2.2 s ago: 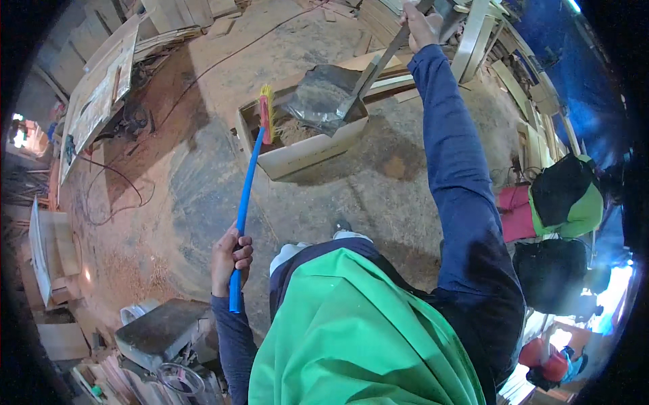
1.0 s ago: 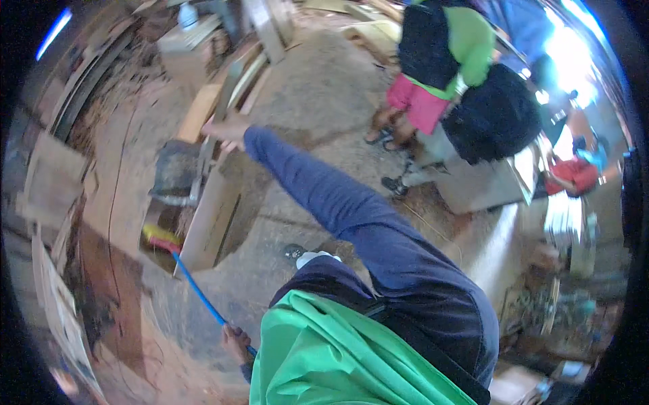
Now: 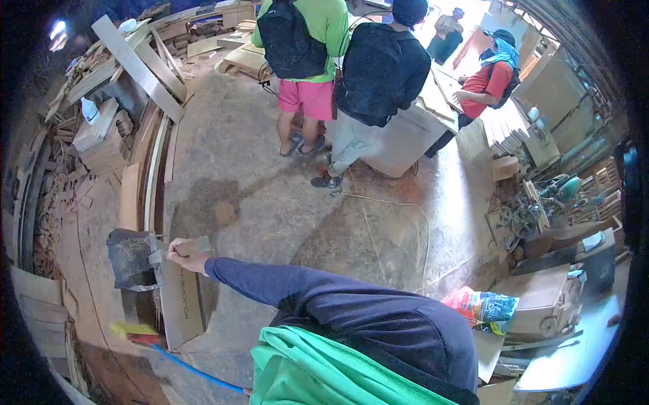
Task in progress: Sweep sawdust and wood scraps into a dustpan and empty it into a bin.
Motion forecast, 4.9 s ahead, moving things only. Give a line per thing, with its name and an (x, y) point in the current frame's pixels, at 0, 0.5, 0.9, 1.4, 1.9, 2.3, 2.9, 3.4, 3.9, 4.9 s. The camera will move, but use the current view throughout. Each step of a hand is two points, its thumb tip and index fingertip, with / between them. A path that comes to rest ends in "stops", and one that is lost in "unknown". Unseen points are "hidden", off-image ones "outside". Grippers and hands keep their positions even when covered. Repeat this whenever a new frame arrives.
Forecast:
blue-handled broom with yellow bristles: (182, 364) (171, 386) outside (279, 395) (263, 372) (238, 379) (241, 400) (250, 401) outside outside
dark dustpan with long wooden handle: (149, 258) (144, 275) (113, 288) (97, 310) (108, 330) (118, 345) (139, 362) (148, 382) (149, 375) (151, 387)
left hand: (232, 363)/(241, 364) (236, 398)/(243, 394) outside (305, 377)/(312, 369) (297, 348)/(302, 339) (271, 355)/(275, 346) (249, 379)/(250, 371) (255, 388)/(253, 387) outside outside
right hand: (172, 257)/(175, 256) (183, 248)/(183, 248) (156, 258)/(154, 257) (126, 271)/(126, 271) (120, 275)/(121, 275) (115, 291)/(116, 292) (117, 328)/(118, 327) (119, 351)/(120, 350) (124, 346)/(125, 344) (114, 355)/(116, 353)

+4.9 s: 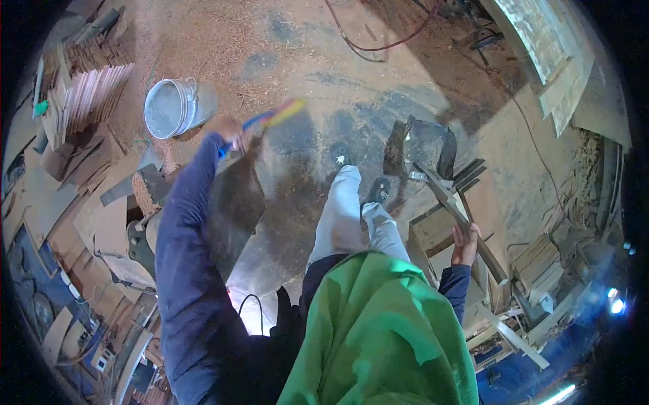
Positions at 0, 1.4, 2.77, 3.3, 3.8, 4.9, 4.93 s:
blue-handled broom with yellow bristles: (250, 124) (337, 99) (277, 93) (269, 175) (300, 212) (296, 255) (297, 255)
dark dustpan with long wooden handle: (428, 170) (443, 189) (430, 170) (424, 170) (416, 167) (410, 163) (410, 162)
left hand: (256, 127)/(253, 136) (320, 99)/(323, 102) (259, 101)/(262, 102) (262, 226)/(260, 206) (290, 222)/(287, 224) (300, 277)/(301, 284) (300, 273)/(301, 280)
right hand: (477, 236)/(476, 231) (468, 234)/(469, 232) (473, 221)/(474, 219) (476, 215)/(476, 212) (472, 207)/(472, 204) (469, 203)/(472, 201) (469, 203)/(471, 201)

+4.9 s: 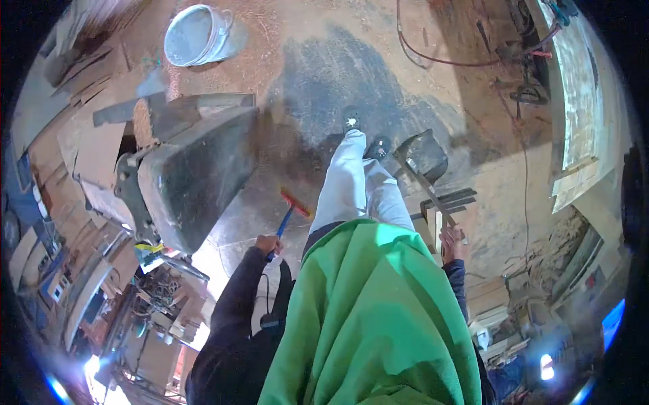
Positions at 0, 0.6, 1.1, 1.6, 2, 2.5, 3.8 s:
blue-handled broom with yellow bristles: (283, 224) (267, 84) (258, 114) (287, 140) (273, 22) (287, 71) (428, 163)
dark dustpan with long wooden handle: (418, 172) (418, 166) (427, 172) (422, 168) (425, 170) (430, 180) (386, 230)
left hand: (281, 243)/(280, 250) (272, 99)/(270, 103) (247, 162)/(253, 164) (274, 138)/(275, 139) (260, 30)/(263, 31) (271, 104)/(273, 111) (392, 150)/(388, 149)
right hand: (457, 230)/(459, 228) (457, 222)/(455, 219) (456, 226)/(455, 225) (452, 231)/(451, 229) (452, 231)/(451, 229) (452, 231)/(447, 230) (357, 267)/(359, 263)

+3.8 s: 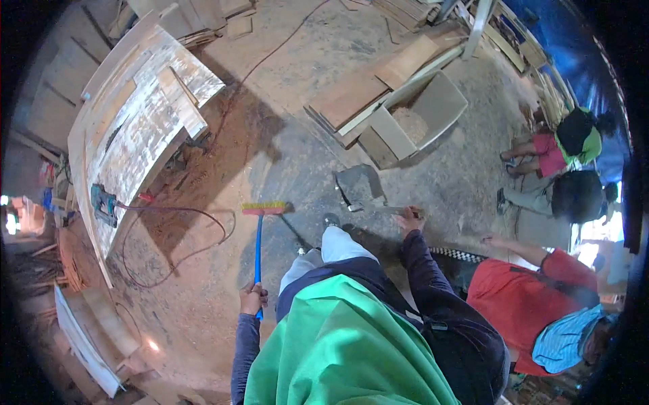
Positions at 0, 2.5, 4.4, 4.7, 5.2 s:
blue-handled broom with yellow bristles: (259, 248) (252, 32) outside outside outside
left hand: (259, 284)/(262, 284) (252, 44)/(251, 47) outside outside outside
right hand: (413, 210)/(410, 207) outside (372, 11)/(371, 15) outside outside

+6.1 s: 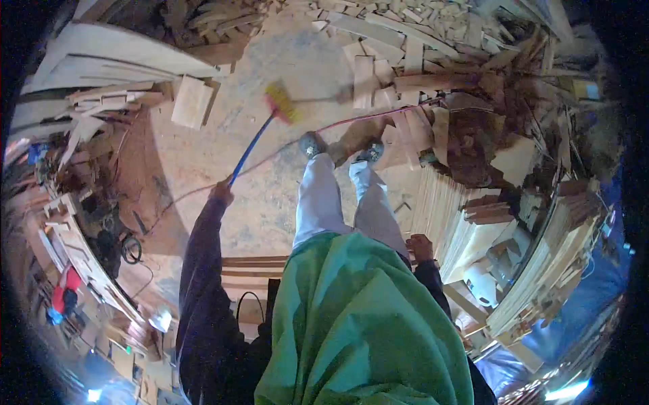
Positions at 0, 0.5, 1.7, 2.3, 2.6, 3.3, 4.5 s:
blue-handled broom with yellow bristles: (250, 148) (198, 232) (195, 239) (254, 89) (218, 167) (269, 224) (247, 222)
left hand: (227, 195)/(229, 175) (206, 269)/(199, 260) (209, 259)/(210, 253) (254, 132)/(252, 118) (221, 212)/(218, 201) (287, 277)/(283, 266) (268, 265)/(262, 253)
right hand: (413, 239)/(411, 237) (423, 208)/(421, 207) (443, 180)/(433, 183) (442, 219)/(436, 220) (429, 226)/(427, 228) (444, 197)/(441, 198) (447, 237)/(443, 236)

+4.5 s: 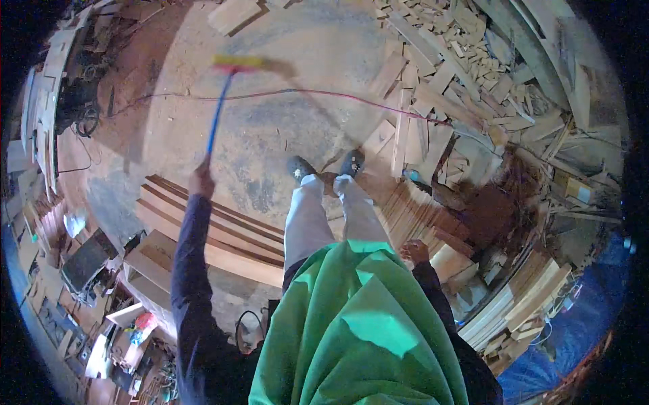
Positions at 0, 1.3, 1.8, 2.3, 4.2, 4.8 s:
blue-handled broom with yellow bristles: (218, 113) (264, 170) (236, 174) (156, 182) (351, 267) (275, 238)
short flat wood scrap: hidden hidden hidden hidden (322, 254) (308, 259)
left hand: (207, 173)/(210, 158) (245, 241)/(249, 217) (208, 207)/(214, 196) (177, 225)/(170, 217) (358, 253)/(358, 250) (286, 225)/(287, 229)
right hand: (413, 241)/(407, 242) (421, 215)/(415, 218) (428, 238)/(425, 239) (382, 207)/(377, 211) (282, 52)/(284, 52) (288, 47)/(289, 46)

